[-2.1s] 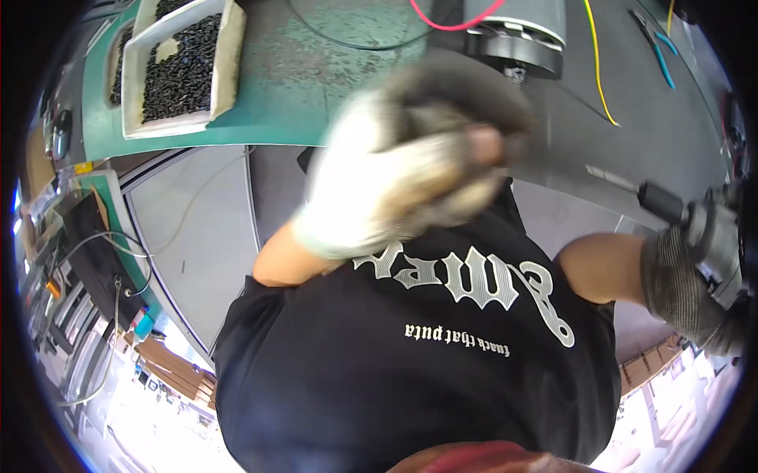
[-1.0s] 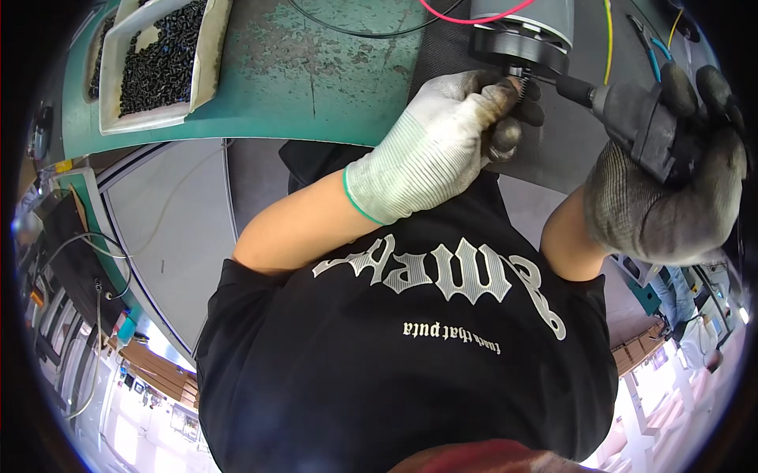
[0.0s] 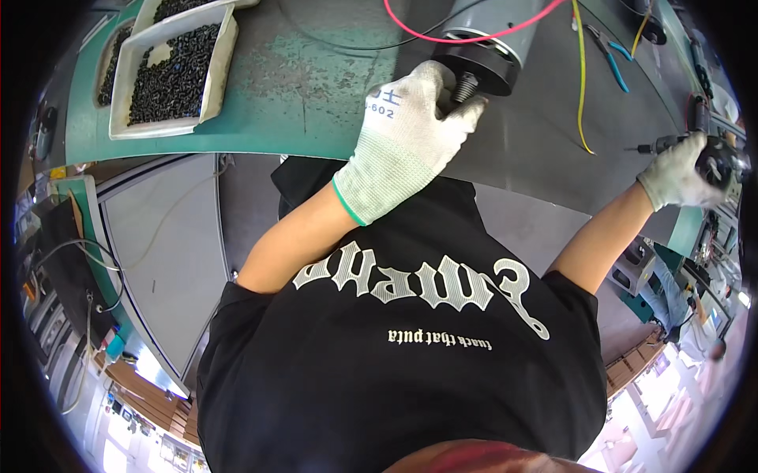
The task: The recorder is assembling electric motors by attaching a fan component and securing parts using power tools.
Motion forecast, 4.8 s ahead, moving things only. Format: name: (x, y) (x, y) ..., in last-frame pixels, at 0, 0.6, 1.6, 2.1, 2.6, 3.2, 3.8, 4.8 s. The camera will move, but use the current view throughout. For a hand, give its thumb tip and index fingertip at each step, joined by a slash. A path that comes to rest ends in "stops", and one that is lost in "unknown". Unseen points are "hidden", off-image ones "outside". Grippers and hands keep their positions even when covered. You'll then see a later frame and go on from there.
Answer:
grey power screwdriver: (707, 154) hidden hidden hidden hidden (700, 83) hidden hidden
blue-handled circlip pliers: (610, 52) (628, 82) (625, 84) (624, 82) (625, 80) (628, 75) (599, 87) (628, 99)
small black retaining ring: hidden hidden hidden hidden hidden hidden (505, 26) (540, 35)
left hand: (477, 105)/(452, 97) (105, 86)/(104, 87) (101, 72)/(99, 65) (108, 64)/(111, 56) (97, 58)/(101, 40) outside (487, 1)/outside (544, 16)/outside
right hand: (708, 133)/(717, 154) (619, 91)/(630, 79) (620, 94)/(629, 89) (618, 91)/(627, 87) unknown

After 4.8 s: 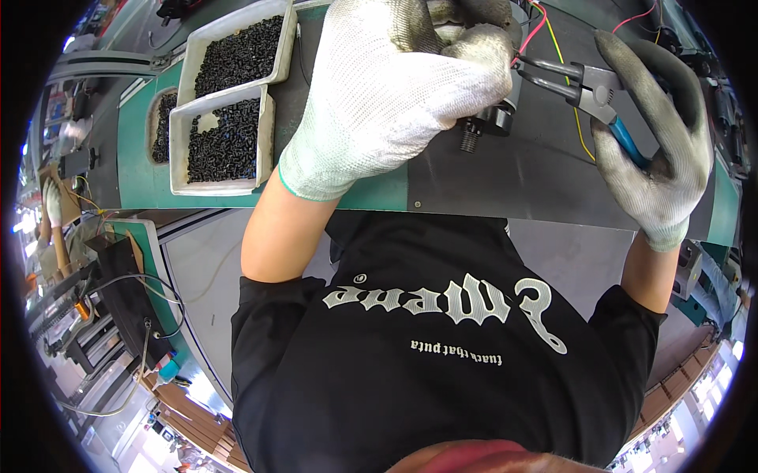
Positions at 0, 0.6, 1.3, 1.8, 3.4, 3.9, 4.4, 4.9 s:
blue-handled circlip pliers: (604, 104) (603, 97) (601, 89) (611, 86) (701, 133) (685, 73) (643, 82) (643, 82)
grey electric motor with fan and wires: (509, 83) (509, 83) (509, 83) (509, 83) (643, 85) (593, 97) (606, 50) hidden
small black retaining ring: (515, 59) (517, 55) (526, 52) (527, 49) (609, 76) (601, 76) hidden hidden
left hand: (513, 39)/outside (501, 39)/(492, 15) (508, 28)/(502, 13) (514, 32)/(510, 23) (624, 182)/outside (580, 229)/(656, 70) (635, 121)/outside (492, 231)/(506, 151)
right hand: (601, 123)/(609, 42) (609, 116)/(607, 43) (610, 96)/(611, 38) (611, 106)/(619, 41) unknown

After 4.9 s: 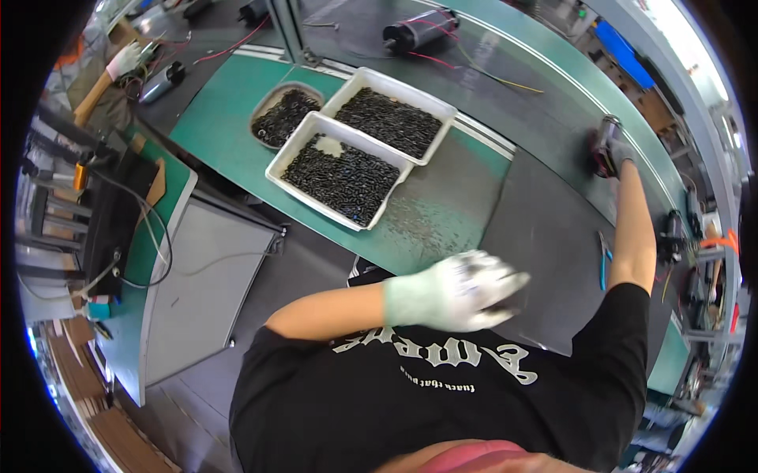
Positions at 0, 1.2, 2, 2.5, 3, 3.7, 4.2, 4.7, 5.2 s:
grey power screwdriver: (672, 247) (672, 247) (672, 247) (672, 247) (625, 218) (598, 234) (578, 246) (576, 226) (572, 223)
grey electric motor with fan and wires: (422, 30) (431, 46) (526, 187) (520, 189) (520, 189) (520, 189) (514, 208) (511, 209) (508, 212)
left hand: (507, 311)/(523, 270) (200, 179)/(177, 183) (341, 129)/(332, 115) (330, 118)/(329, 100) (494, 213)/(495, 202) (520, 242)/(523, 248) (511, 240)/(512, 246) (502, 235)/(522, 248) (503, 235)/(507, 249)
right hand: (602, 138)/(610, 141) (468, 35)/(469, 46) (509, 248)/(497, 253) (649, 228)/(656, 219) (650, 217)/(647, 197) unknown

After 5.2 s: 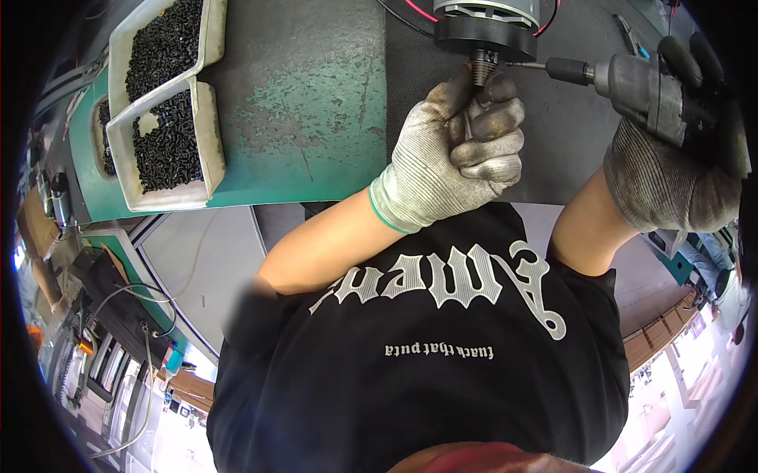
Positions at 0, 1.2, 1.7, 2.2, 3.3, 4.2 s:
grey power screwdriver: (656, 97) (626, 73) (675, 102) (679, 142) hidden (692, 193)
grey electric motor with fan and wires: (487, 12) (488, 10) outside (552, 45) stops
left hand: (473, 64)/(485, 96) (479, 60)/(512, 94) (543, 89)/(542, 89) (144, 118)/(141, 115) (543, 150)/(562, 139) (550, 144)/(542, 118)

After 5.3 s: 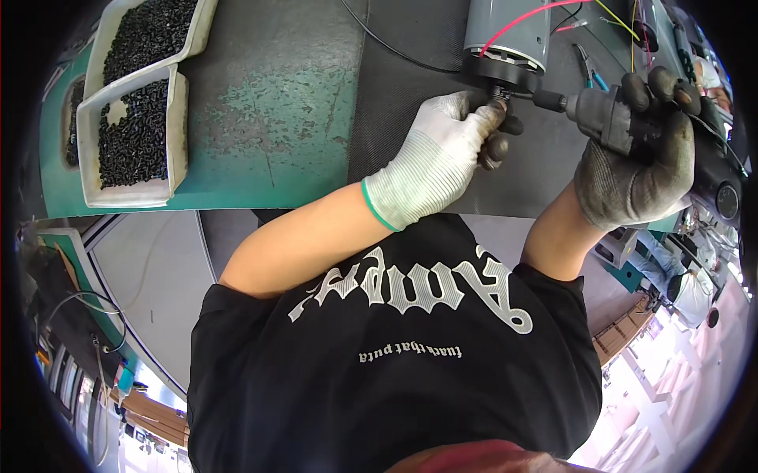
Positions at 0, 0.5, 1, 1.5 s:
grey power screwdriver: (618, 122) (606, 116) (679, 156) (689, 142)
grey electric motor with fan and wires: (508, 30) (517, 38) (514, 16) (504, 9)
left hand: (500, 106)/(511, 116) (516, 113)/(520, 124) (495, 99)/(509, 107) (460, 72)/(420, 76)
right hand: (697, 148)/(691, 108) (650, 110)/(640, 83) (726, 156)/(737, 165) (605, 88)/(645, 90)

